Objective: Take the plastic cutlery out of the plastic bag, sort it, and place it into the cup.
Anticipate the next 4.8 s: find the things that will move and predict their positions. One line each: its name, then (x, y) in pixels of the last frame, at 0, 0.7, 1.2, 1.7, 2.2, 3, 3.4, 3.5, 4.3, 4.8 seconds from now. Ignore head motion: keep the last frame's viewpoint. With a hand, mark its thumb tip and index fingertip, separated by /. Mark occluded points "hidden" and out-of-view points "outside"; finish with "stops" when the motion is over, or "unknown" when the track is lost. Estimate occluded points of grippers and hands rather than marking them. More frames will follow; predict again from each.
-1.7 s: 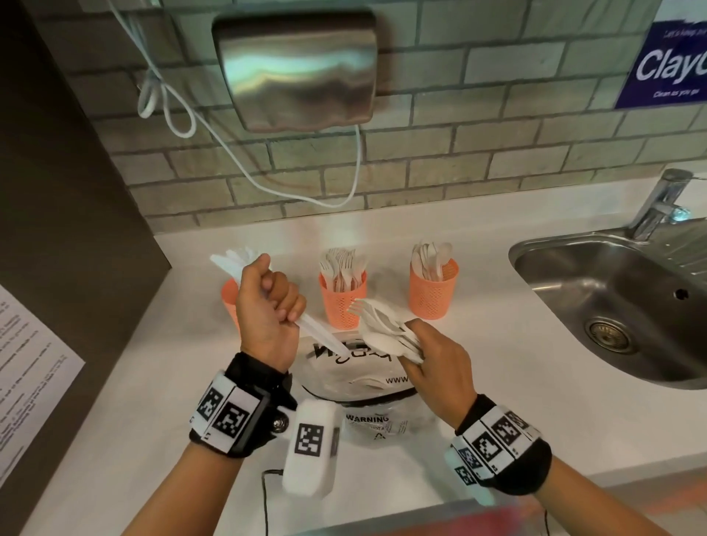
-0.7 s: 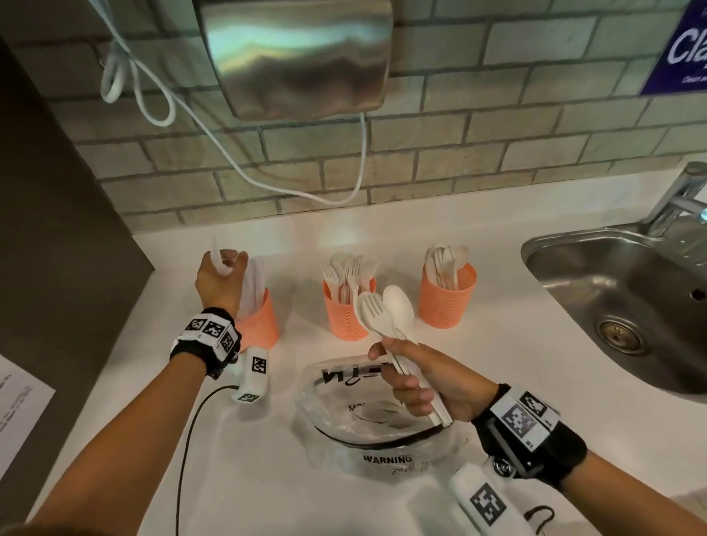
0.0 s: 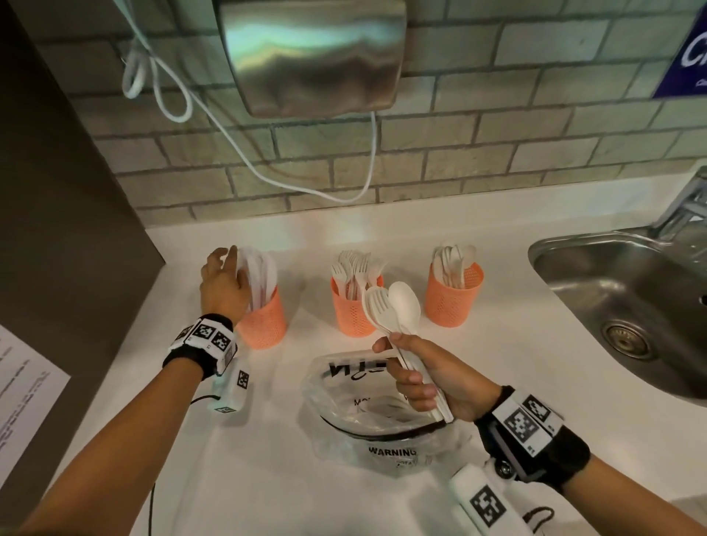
first bunch of white plastic spoons: (411, 346) (410, 344) (408, 344) (404, 340) (404, 354) (400, 351) (401, 366) (402, 368) (395, 375) (426, 343)
first bunch of white plastic forks: (403, 348) (402, 346) (400, 346) (393, 340) (379, 351) (307, 324) (356, 327) (355, 324) (331, 318) (323, 241)
left hand: (240, 271)/(233, 252) (231, 277)/(230, 259) (240, 275)/(228, 249) (330, 278)/(339, 287) (362, 313)/(386, 325) (346, 306)/(343, 319) (369, 320)/(358, 336) (371, 317)/(355, 332) (329, 287)/(345, 307) (306, 179)/(328, 217)
right hand: (388, 333)/(374, 348) (386, 331)/(373, 346) (384, 332)/(370, 347) (391, 315)/(361, 332) (393, 326)/(373, 373) (394, 367)/(389, 363) (398, 378)/(400, 354) (400, 381)/(401, 356) (384, 382)/(382, 386) (424, 328)/(406, 359)

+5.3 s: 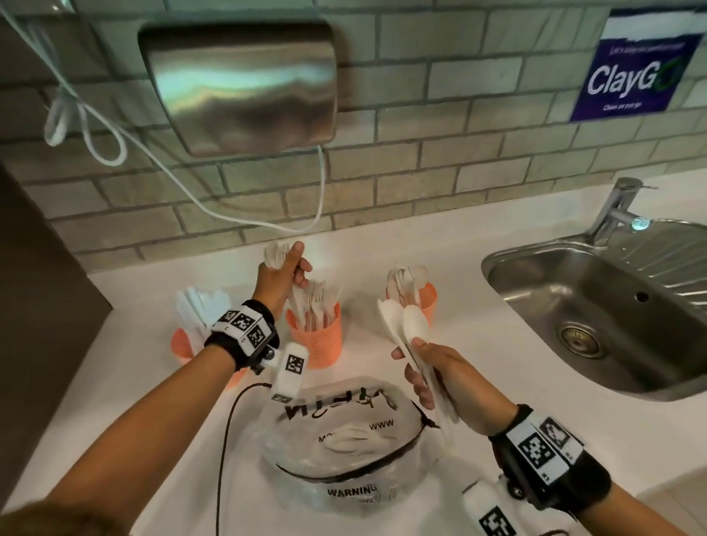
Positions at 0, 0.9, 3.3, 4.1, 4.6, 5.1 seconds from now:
left hand: (301, 242)/(308, 268) (335, 299)/(319, 268) unknown
right hand: (412, 336)/(391, 357) (408, 326)/(393, 332) unknown

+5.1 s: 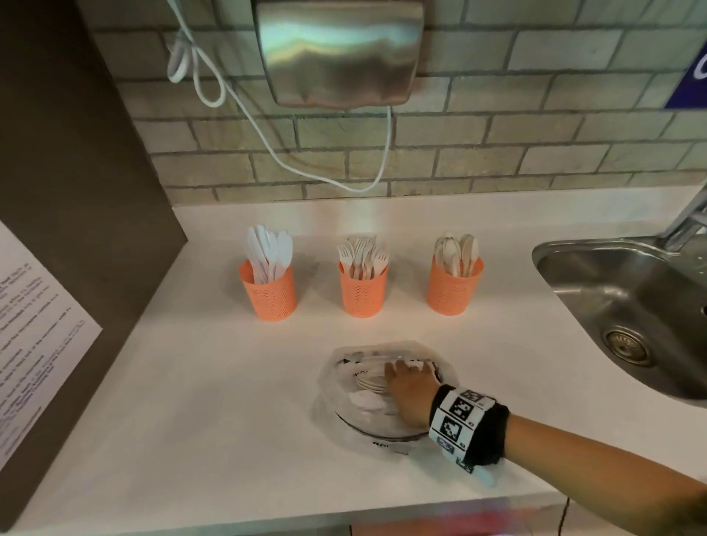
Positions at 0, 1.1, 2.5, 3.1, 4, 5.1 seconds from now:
second bunch of white plastic cutlery, mainly spoons: (381, 389) hidden (444, 290) (410, 293) (401, 303) (417, 326)
second bunch of white plastic knives: hidden hidden (425, 297) (393, 290) (409, 288) (347, 287)

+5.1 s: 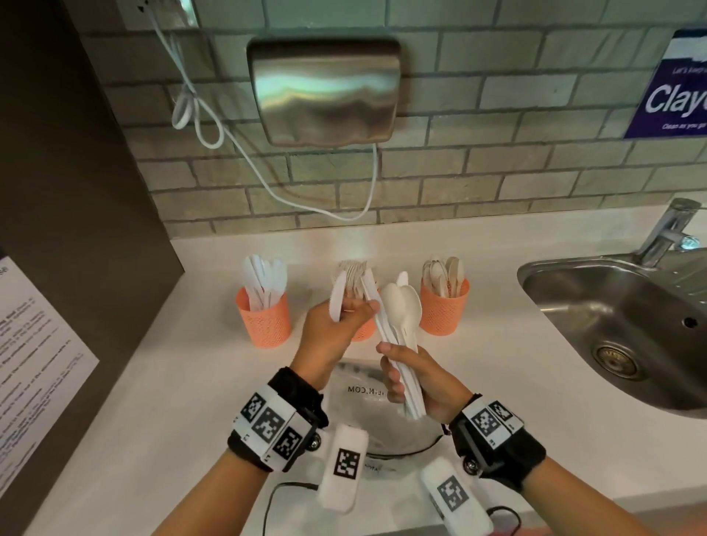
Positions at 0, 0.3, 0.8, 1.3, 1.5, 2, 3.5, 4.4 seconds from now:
second bunch of white plastic cutlery, mainly spoons: (405, 345) (406, 348) (405, 350) (410, 361) (412, 364) (405, 359) (406, 358) (416, 338)
second bunch of white plastic knives: (338, 309) (376, 337) (370, 339) (327, 320) (346, 322) (348, 295) (352, 303) (240, 244)
left hand: (373, 300)/(372, 307) (378, 313)/(381, 326) (365, 306)/(379, 313) (349, 288)/(344, 298) (383, 306)/(372, 316) (367, 289)/(369, 296) (379, 286)/(382, 295) (249, 215)/(254, 238)
right hand: (375, 347)/(384, 354) (377, 348)/(375, 357) (381, 345)/(367, 356) (385, 375)/(391, 377) (386, 385)/(389, 380) (391, 388)/(390, 385) (382, 374)/(389, 377) (390, 344)/(416, 356)

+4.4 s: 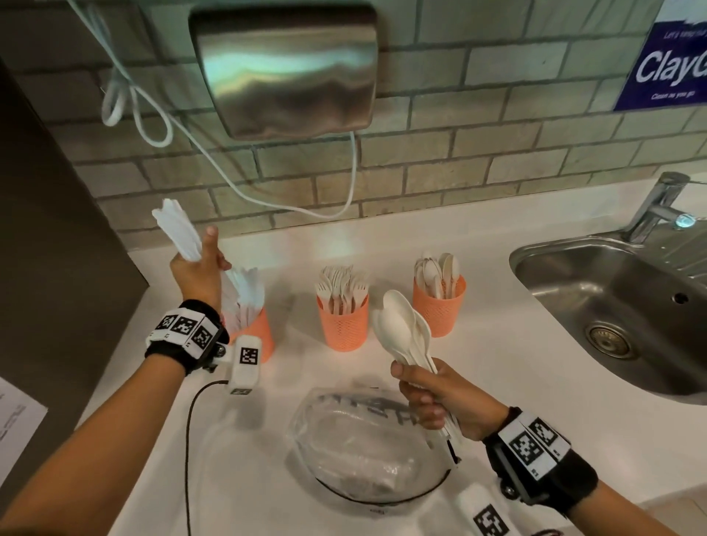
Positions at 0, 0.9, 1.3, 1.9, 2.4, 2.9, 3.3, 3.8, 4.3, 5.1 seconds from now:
second bunch of white plastic cutlery, mainly spoons: (419, 360) (412, 345) (408, 350) (394, 379) (399, 398) (414, 387) (432, 378) (433, 380) (441, 375) (450, 373)
second bunch of white plastic forks: hidden hidden hidden hidden (373, 382) (269, 290) (350, 346) (372, 357) (369, 351) (360, 377)
left hand: (211, 225)/(220, 253) (241, 283)/(231, 277) (255, 249)/(236, 227) (380, 355)/(404, 316) (401, 372)/(399, 371) (278, 262)/(272, 273) (383, 346)/(392, 347) (418, 350)/(403, 365) (393, 333)/(402, 340) (387, 329)/(395, 334)
right hand: (389, 369)/(420, 383) (383, 348)/(392, 363) (389, 340)/(385, 361) (377, 398)/(383, 397) (378, 415)/(378, 400) (388, 414)/(393, 409) (408, 379)/(380, 374) (405, 386)/(397, 389) (416, 372)/(392, 381) (426, 378)/(378, 356)

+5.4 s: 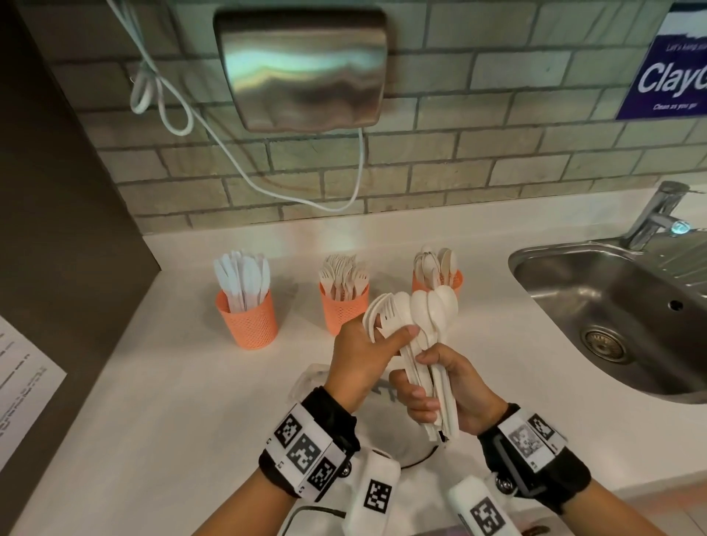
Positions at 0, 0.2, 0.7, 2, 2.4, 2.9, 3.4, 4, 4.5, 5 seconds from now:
second bunch of white plastic cutlery, mainly spoons: (434, 357) (434, 354) (427, 347) (462, 322) (452, 323) (457, 324) (460, 319) (453, 324) (458, 327) (466, 290)
second bunch of white plastic forks: (373, 340) (368, 338) (336, 325) (347, 262) (345, 262) (352, 274) hidden hidden hidden hidden
left hand: (413, 326)/(405, 317) (390, 314)/(397, 323) (331, 288)/(349, 293) (373, 241)/(372, 255) (373, 258)/(363, 244) (370, 247)/(357, 243) (346, 253)/(341, 237) (368, 284)/(366, 255) (371, 283)/(369, 253) (340, 249)/(339, 222)
right hand: (416, 359)/(405, 372) (415, 349)/(386, 348) (398, 349)/(382, 349) (434, 320)/(457, 345) (422, 321)/(446, 342) (426, 322)/(448, 341) (432, 312)/(437, 329) (426, 319)/(439, 335) (430, 314)/(442, 331) (436, 279)/(446, 287)

